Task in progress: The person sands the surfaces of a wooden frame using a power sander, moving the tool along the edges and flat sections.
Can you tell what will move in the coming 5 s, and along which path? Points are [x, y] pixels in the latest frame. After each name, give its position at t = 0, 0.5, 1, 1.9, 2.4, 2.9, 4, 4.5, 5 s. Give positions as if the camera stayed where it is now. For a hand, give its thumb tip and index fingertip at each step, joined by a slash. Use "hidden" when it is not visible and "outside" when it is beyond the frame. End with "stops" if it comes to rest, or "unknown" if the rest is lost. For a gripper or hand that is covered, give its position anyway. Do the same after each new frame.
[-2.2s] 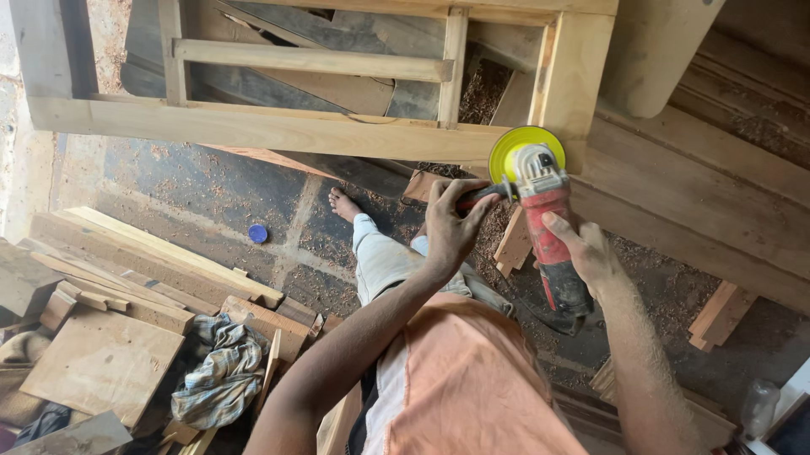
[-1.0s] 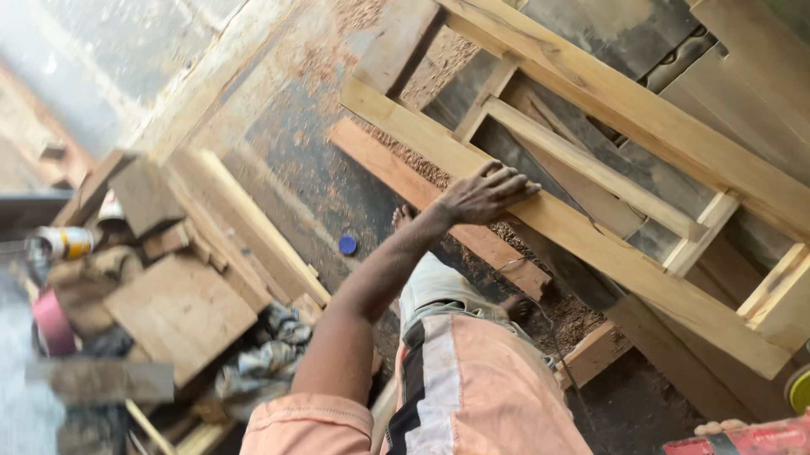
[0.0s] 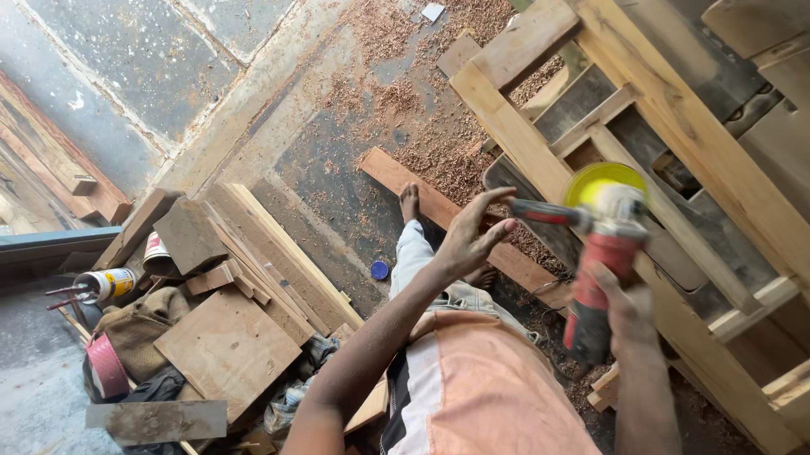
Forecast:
red angle grinder with yellow sanding disc: [607, 257] [520, 158] [541, 188] [595, 274] [644, 326] [671, 385] [588, 209] [549, 137] [631, 71]
left hand: [511, 224]/[511, 194] [469, 137]/[459, 126] [499, 158]/[491, 145] [563, 232]/[562, 216] [622, 281]/[621, 263] [653, 336]/[647, 319] [548, 173]/[542, 160] [506, 110]/[495, 98] [596, 33]/[580, 24]
right hand: [598, 271]/[592, 269] [515, 157]/[518, 166] [537, 187]/[533, 194] [590, 273]/[581, 272] [636, 327]/[617, 325] [664, 390]/[642, 379] [584, 210]/[574, 225] [556, 129]/[543, 143] [644, 52]/[610, 90]

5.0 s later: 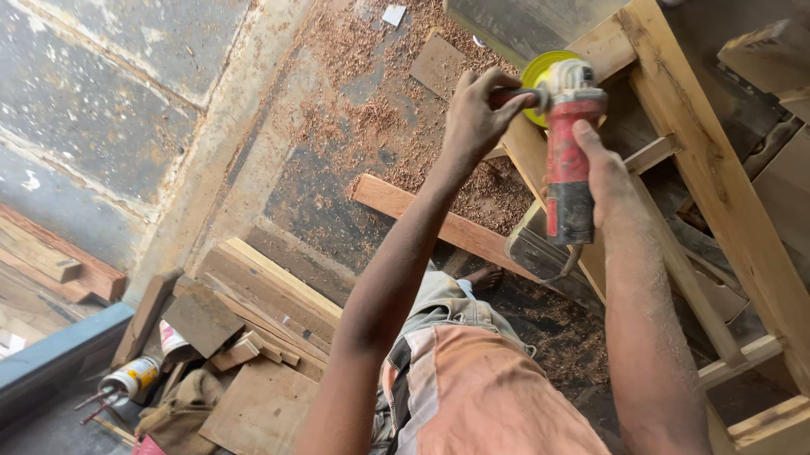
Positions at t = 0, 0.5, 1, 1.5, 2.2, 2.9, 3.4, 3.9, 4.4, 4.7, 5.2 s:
red angle grinder with yellow sanding disc: [572, 136] [560, 178] [593, 235] [599, 92] [597, 228] [690, 319] [525, 197] [593, 137] [525, 177] [493, 205] [514, 180]
rectangular wooden frame with slats: [683, 265] [683, 265] [683, 265] [683, 265] [683, 265] [661, 253] [661, 277] [670, 277] [662, 275] [664, 279] [665, 287]
left hand: [529, 100]/[512, 88] [515, 151]/[498, 139] [548, 209]/[534, 193] [543, 73]/[529, 60] [554, 195]/[542, 180] [500, 94]/[497, 97] [413, 141]/[457, 150] [407, 138]/[462, 151] [407, 152]/[450, 159] [414, 157]/[452, 157] [417, 163]/[451, 164]
right hand: [581, 122]/[556, 151] [565, 178]/[545, 188] [596, 235]/[584, 227] [602, 91]/[582, 113] [598, 229]/[596, 216] [660, 329]/[657, 309] [507, 217]/[508, 201] [569, 149]/[564, 156] [506, 186]/[508, 186] [476, 216]/[479, 212] [499, 192]/[502, 187]

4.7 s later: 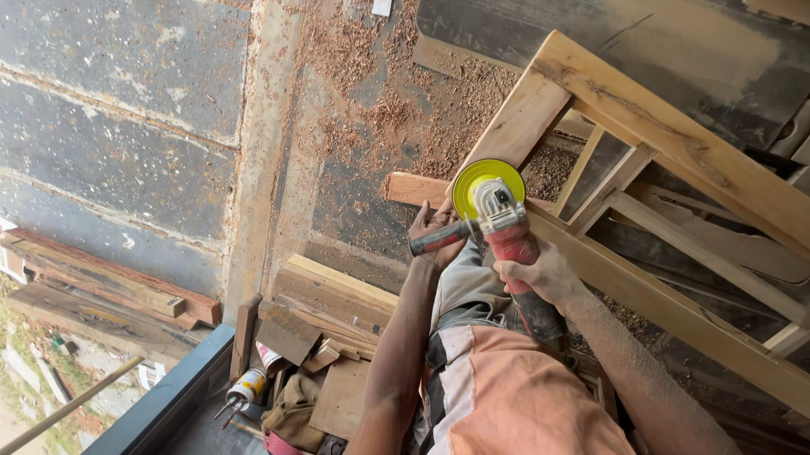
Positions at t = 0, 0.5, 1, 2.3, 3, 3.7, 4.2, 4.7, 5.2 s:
red angle grinder with yellow sanding disc: [513, 246] [526, 222] [548, 147] [569, 142] [661, 197] [787, 286] outside outside outside
rectangular wooden frame with slats: [709, 257] [712, 265] [711, 261] [721, 261] [705, 256] [700, 256] [652, 241] [624, 234] [623, 223]
left hand: [425, 200]/[460, 191] [429, 205]/[461, 197] [427, 200]/[467, 192] [481, 119]/[451, 84] [497, 114]/[464, 81] [526, 126]/[497, 65] [516, 117]/[483, 54] [510, 110]/[482, 46] [511, 109]/[487, 47]
right hand: [499, 267]/[500, 252] [514, 242]/[516, 226] [529, 167]/[530, 169] [560, 139]/[551, 154] [662, 193]/[641, 195] [796, 284]/[749, 281] outside/[798, 324] outside outside

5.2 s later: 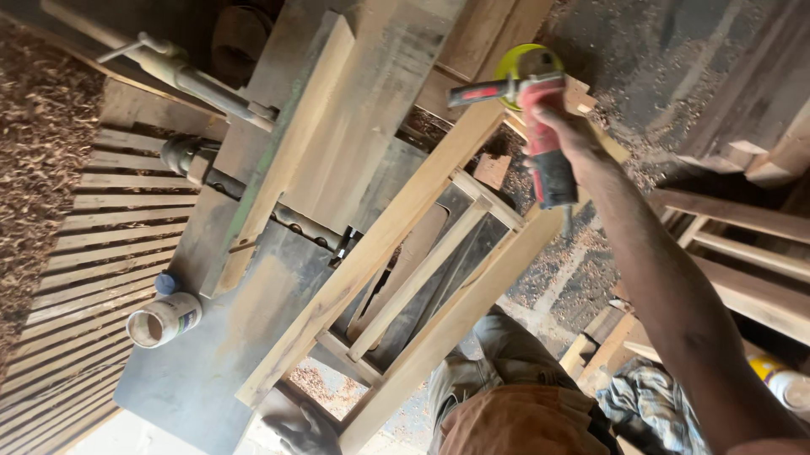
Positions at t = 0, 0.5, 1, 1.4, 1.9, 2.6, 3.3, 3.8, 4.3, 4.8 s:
red angle grinder with yellow sanding disc: [543, 114] [588, 147] [641, 146] [681, 115] [673, 36] [568, 56] [587, 72] [564, 78] [559, 70] [560, 70]
rectangular wooden frame with slats: [420, 278] [417, 249] [389, 222] [379, 285] [416, 268] [430, 256] [428, 240] [444, 208] [441, 213] [437, 222]
left hand: [305, 394]/[263, 410] [306, 391]/[265, 405] [298, 344]/[259, 360] [464, 302]/[425, 274] [478, 291]/[452, 261] [486, 289]/[464, 256] [553, 224]/[513, 197] [556, 159]/[534, 129] [555, 163]/[529, 136] [553, 168]/[524, 142]
right hand: [536, 109]/[541, 124] [586, 142]/[581, 160] [634, 144]/[626, 140] [698, 109]/[672, 95] [695, 30]/[646, 48] [564, 44]/[551, 72] [584, 67]/[575, 94] [564, 74]/[549, 94] [558, 65]/[552, 90] [554, 65]/[547, 89]

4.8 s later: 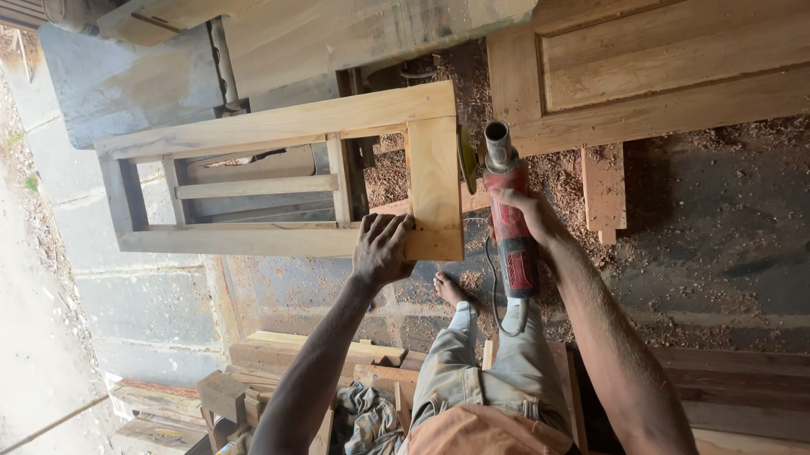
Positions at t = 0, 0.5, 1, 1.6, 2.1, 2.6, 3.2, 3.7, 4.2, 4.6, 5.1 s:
red angle grinder with yellow sanding disc: [508, 198] [504, 182] [514, 189] [511, 161] [516, 202] [506, 255] [506, 288] [506, 316] [502, 330] [496, 335] [502, 325]
rectangular wooden frame with slats: [258, 187] [257, 189] [252, 192] [253, 200] [250, 206] [243, 206] [243, 200] [241, 202] [253, 194] stops
left hand: [412, 249]/[410, 211] [413, 249]/[407, 212] [402, 247]/[402, 208] [405, 256]/[407, 224] [412, 254]/[411, 227] [408, 246]/[404, 219] [411, 236]/[408, 211] [405, 238]/[404, 210] [411, 231]/[407, 204] [410, 233]/[406, 203] [416, 230]/[409, 204]
right hand: [496, 190]/[493, 198] [491, 185]/[488, 188] [501, 186]/[498, 195] [496, 153]/[494, 167] [501, 194]/[500, 200] [492, 248]/[492, 246] [490, 282]/[491, 277] [494, 308]/[494, 299] [487, 323]/[490, 312] [486, 329]/[487, 322] [492, 319]/[492, 311]

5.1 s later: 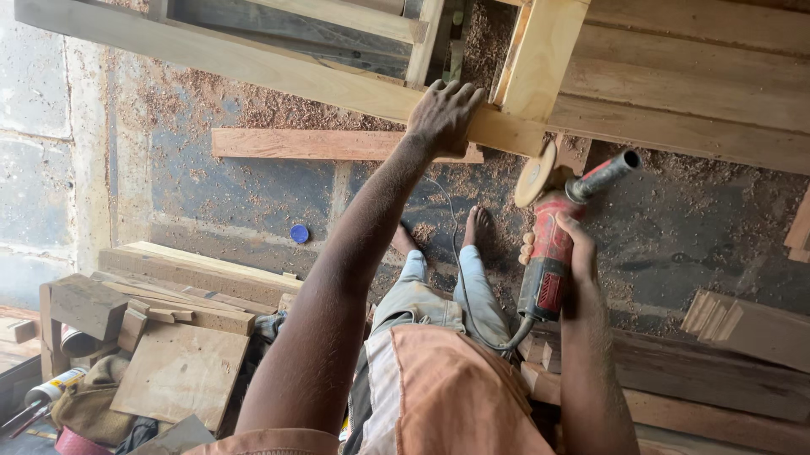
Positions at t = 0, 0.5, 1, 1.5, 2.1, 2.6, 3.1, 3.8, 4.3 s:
red angle grinder with yellow sanding disc: [557, 227] [557, 224] [560, 222] [555, 221] [556, 224] [556, 210] [565, 189] [581, 117] [595, 70]
rectangular wooden frame with slats: [311, 8] [321, 11] [335, 26] [329, 23] [324, 7] [308, 2] outside [282, 4] [279, 10]
left hand: [462, 134]/[472, 101] [461, 131]/[477, 87] [466, 127]/[481, 85] [457, 127]/[472, 84] [457, 126]/[471, 85] [459, 126]/[471, 83] [455, 129]/[469, 90] [453, 143]/[464, 95] [452, 139]/[462, 102]
right hand: [561, 216]/[539, 219] [561, 204]/[539, 207] [561, 208]/[541, 212] [559, 203]/[537, 213] [555, 207]/[536, 208] [558, 194]/[537, 205] [567, 169]/[546, 181] [578, 104]/[554, 125] [600, 48]/[575, 72]

